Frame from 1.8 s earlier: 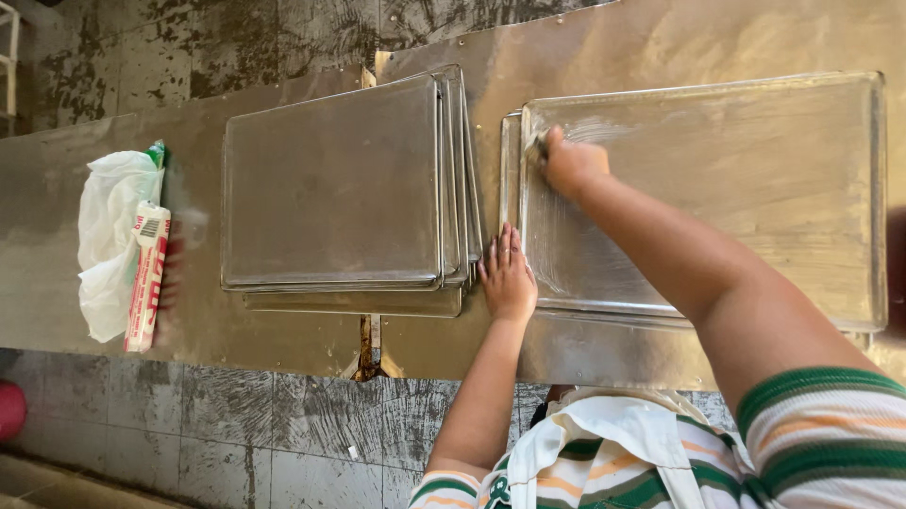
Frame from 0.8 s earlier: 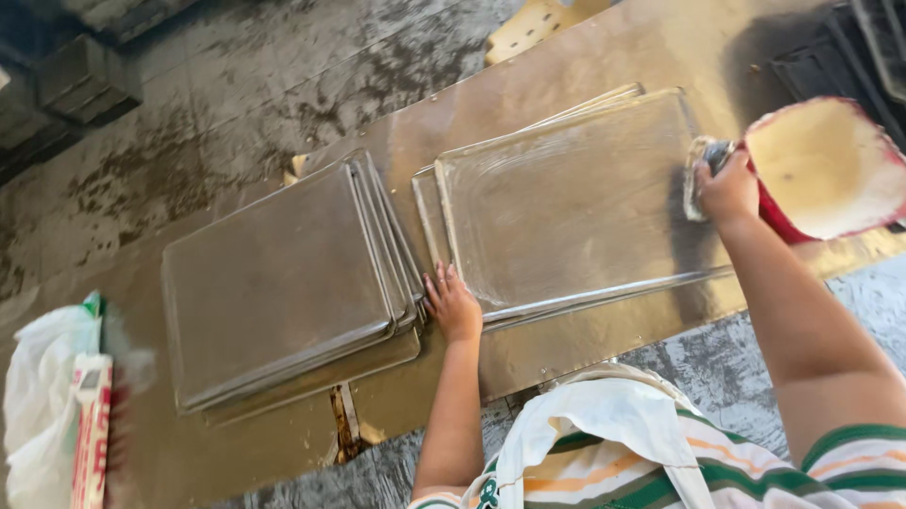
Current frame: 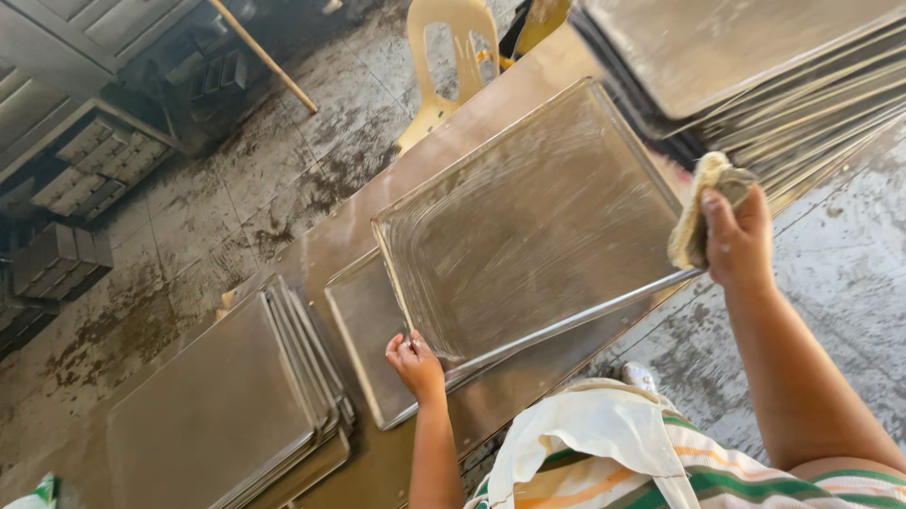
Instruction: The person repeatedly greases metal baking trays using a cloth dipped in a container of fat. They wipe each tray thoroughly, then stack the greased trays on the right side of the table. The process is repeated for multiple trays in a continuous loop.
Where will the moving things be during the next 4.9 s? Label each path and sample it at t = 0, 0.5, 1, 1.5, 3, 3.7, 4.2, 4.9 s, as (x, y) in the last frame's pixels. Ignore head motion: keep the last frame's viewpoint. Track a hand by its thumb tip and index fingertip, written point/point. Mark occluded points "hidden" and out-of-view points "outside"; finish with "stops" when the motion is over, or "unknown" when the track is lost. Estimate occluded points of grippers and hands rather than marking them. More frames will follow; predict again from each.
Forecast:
greasy cloth pad: (708, 206) outside (739, 194) (624, 191) (466, 301) (359, 302) (508, 184) (525, 221)
metal baking tray: (535, 229) (723, 67) (709, 33) stops
metal baking tray: (368, 332) (368, 332) (368, 332) (368, 332) (474, 272) (482, 271) (483, 280) (475, 279)
left hand: (417, 332)/(411, 337) (581, 174)/(573, 162) (594, 204)/(571, 191) (644, 267)/(621, 244) (386, 386)/(369, 369) (389, 378)/(371, 359) (383, 383)/(366, 365) (384, 389)/(367, 369)
right hand: (714, 191)/(719, 181) outside (733, 198)/(749, 181) (627, 201)/(622, 192) (465, 308)/(474, 291) (360, 309)/(369, 288) (497, 194)/(513, 170) (506, 228)/(528, 206)

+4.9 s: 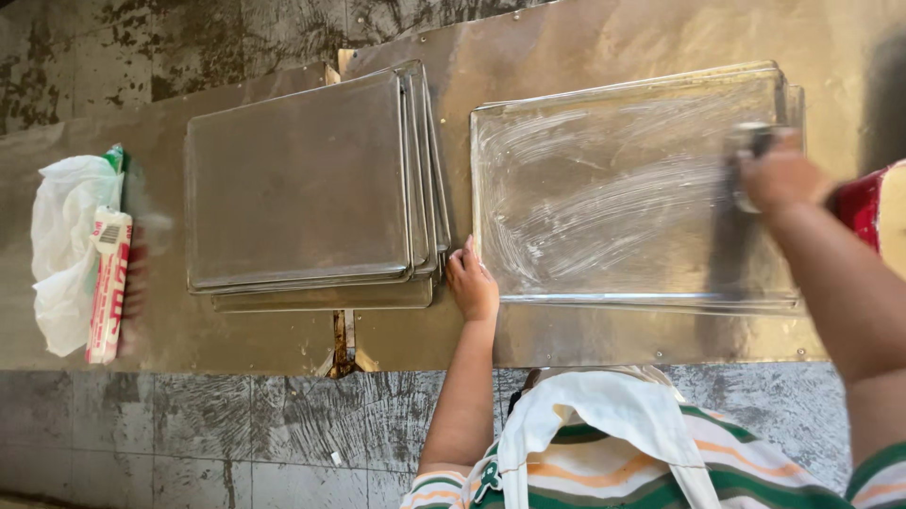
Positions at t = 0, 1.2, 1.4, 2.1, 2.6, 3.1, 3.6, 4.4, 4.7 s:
greasy cloth pad: (750, 153) (488, 281) (498, 215) (722, 193) (806, 204) outside outside (888, 174) outside
metal baking tray: (630, 191) (636, 181) (629, 191) (631, 183) (637, 197) (718, 202) outside outside hidden
metal baking tray: hidden hidden hidden hidden hidden (492, 179) (492, 179) (651, 179) (655, 191)
left hand: (478, 264)/(470, 237) (462, 258)/(460, 245) (467, 257)/(461, 254) (469, 253)/(469, 244) (481, 252)/(478, 252) (521, 258)/(513, 263) (856, 71)/(849, 73) (543, 221)/(520, 215) (493, 249)/(474, 255)
right hand: (719, 150)/(765, 134) (500, 291)/(509, 271) (507, 219)/(521, 197) (709, 200)/(750, 190) (795, 197)/(846, 195) outside outside (888, 174)/outside outside

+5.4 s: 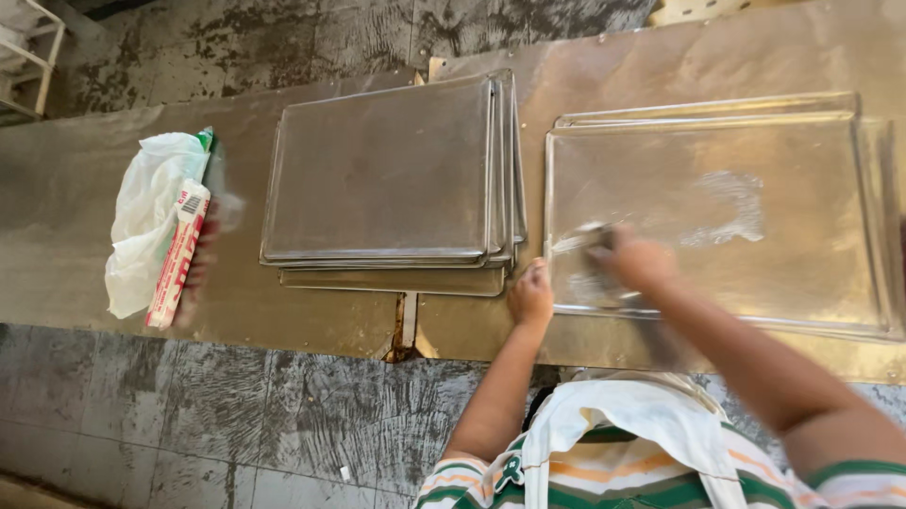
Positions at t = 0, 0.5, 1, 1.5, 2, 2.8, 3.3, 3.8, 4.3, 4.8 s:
greasy cloth pad: (599, 246) (573, 265) (651, 143) (632, 166) (838, 176) (783, 253) (876, 273) outside outside outside
metal baking tray: (708, 223) (707, 230) (707, 227) (704, 212) (695, 210) (699, 218) (695, 226) (825, 201) outside outside
metal baking tray: hidden hidden hidden hidden hidden hidden hidden (596, 187) (596, 187) (752, 221)
left hand: (543, 267)/(539, 267) (557, 267)/(550, 282) (546, 266)/(538, 282) (542, 268)/(533, 284) (538, 265)/(531, 282) (539, 265)/(536, 275) (542, 260)/(539, 270) (606, 245)/(600, 247) outside (616, 256)/(597, 248)
right hand: (599, 256)/(626, 245) (576, 275)/(592, 251) (641, 148)/(676, 129) (641, 180)/(650, 175) (807, 187)/(834, 182) (781, 262)/(802, 266) (873, 256)/outside outside outside outside

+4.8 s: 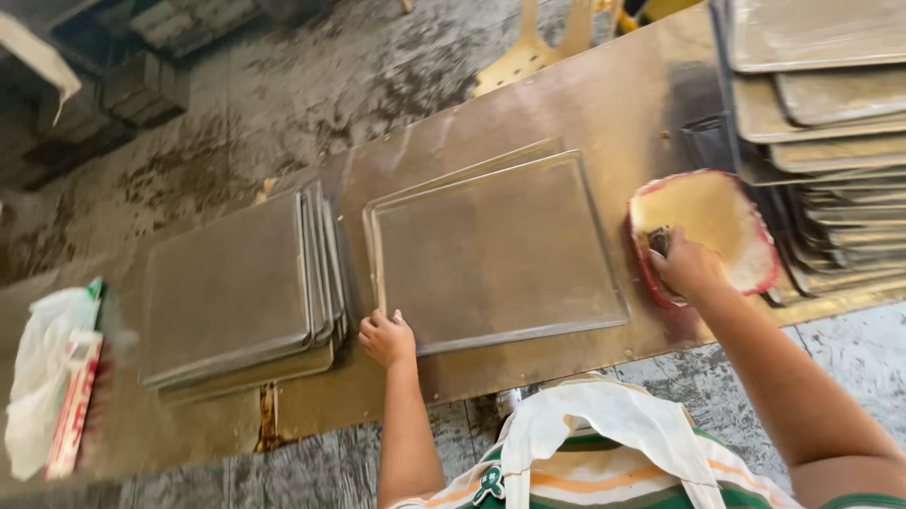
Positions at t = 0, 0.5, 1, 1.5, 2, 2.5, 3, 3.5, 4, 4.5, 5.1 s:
greasy cloth pad: (660, 246) (570, 210) (411, 307) (413, 303) (450, 181) (413, 249) (560, 201) (482, 276) (478, 293) (530, 176) (493, 209)
metal baking tray: (498, 254) (483, 258) (465, 255) (456, 255) (470, 242) (475, 242) (468, 244) (469, 242) (475, 243) (496, 251) (481, 249)
left hand: (402, 309)/(384, 307) (384, 324)/(375, 330) (377, 327)/(371, 326) (379, 323)/(373, 325) (374, 325)/(370, 322) (378, 328)/(373, 322) (377, 331)/(373, 329) (374, 329)/(371, 329) (376, 329)/(371, 323) (386, 341)/(375, 315) (382, 337)/(371, 315)
right hand: (654, 249)/(682, 236) (570, 223)/(593, 209) (419, 315)/(432, 298) (418, 307)/(429, 292) (446, 189)/(467, 169) (428, 254)/(432, 250) (543, 210)/(563, 197) (478, 287)/(502, 275) (490, 290)/(512, 282) (515, 173)/(531, 162) (484, 215)/(511, 199)

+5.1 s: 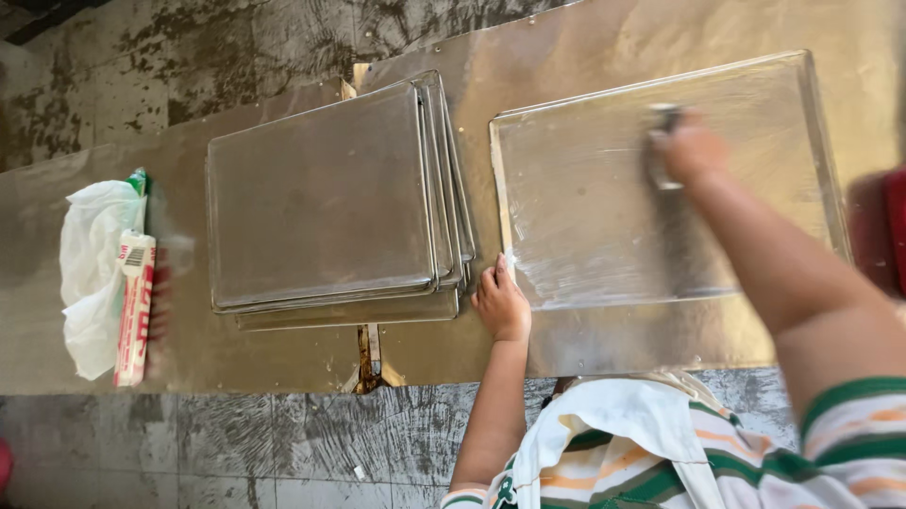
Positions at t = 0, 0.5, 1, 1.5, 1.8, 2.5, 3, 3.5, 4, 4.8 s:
greasy cloth pad: (665, 131) (684, 252) (858, 275) (852, 277) outside outside outside (832, 160) (601, 122) (639, 79)
metal baking tray: (665, 187) (670, 198) (675, 210) (683, 236) (736, 255) outside outside hidden hidden hidden
metal baking tray: (643, 125) (643, 125) (643, 125) (643, 125) (643, 125) (643, 125) (828, 220) (753, 239) (626, 221) (668, 152)
left hand: (510, 282)/(500, 257) (512, 266)/(504, 275) (540, 292)/(518, 285) (515, 300)/(513, 303) (529, 350)/(523, 353) outside (575, 236)/(563, 233) (529, 278)/(522, 275) (546, 269)/(538, 268) (533, 268)/(531, 242)
right hand: (653, 138)/(692, 119) (682, 258)/(718, 246) (844, 269)/(884, 274) (861, 265)/(872, 262) outside outside outside (818, 169)/(860, 139) (595, 143)/(606, 130) (633, 89)/(658, 69)

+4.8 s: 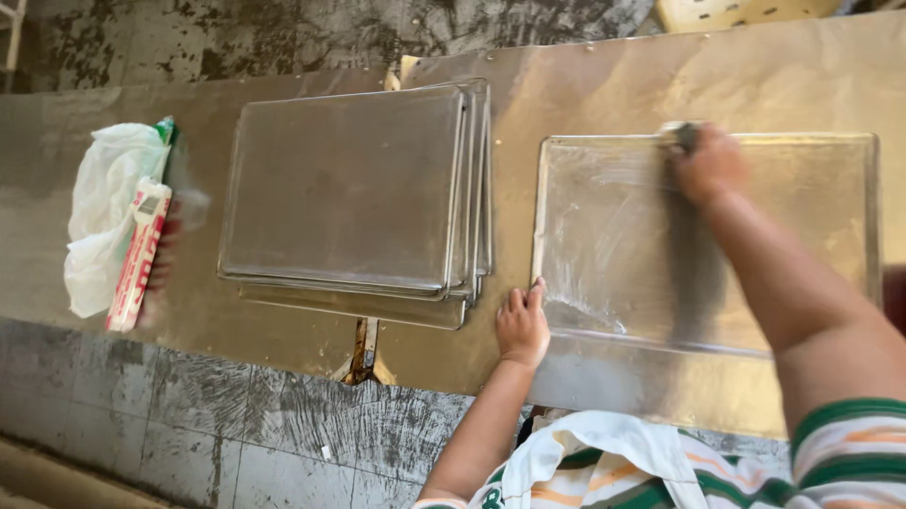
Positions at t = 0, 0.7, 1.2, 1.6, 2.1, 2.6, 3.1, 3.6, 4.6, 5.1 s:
greasy cloth pad: (681, 140) (635, 232) (557, 277) (832, 299) (829, 270) (534, 215) (639, 236) (860, 302) outside outside
metal baking tray: (705, 246) (738, 273) (724, 291) (725, 296) (738, 286) (754, 283) (756, 289) (773, 328) outside hidden
left hand: (537, 307)/(540, 281) (537, 312)/(530, 279) (537, 309)/(532, 281) (538, 311)/(530, 285) (536, 313)/(531, 283) (541, 316)/(534, 285) (535, 318)/(529, 288) (533, 309)/(534, 288) (551, 288)/(529, 298) (850, 205)/(841, 214)
right hand: (673, 149)/(701, 135) (643, 246)/(661, 235) (579, 285)/(592, 274) (816, 302)/(856, 302) (812, 281)/(841, 280) (566, 214)/(581, 202) (647, 257)/(674, 239) (828, 306)/(900, 306) outside outside

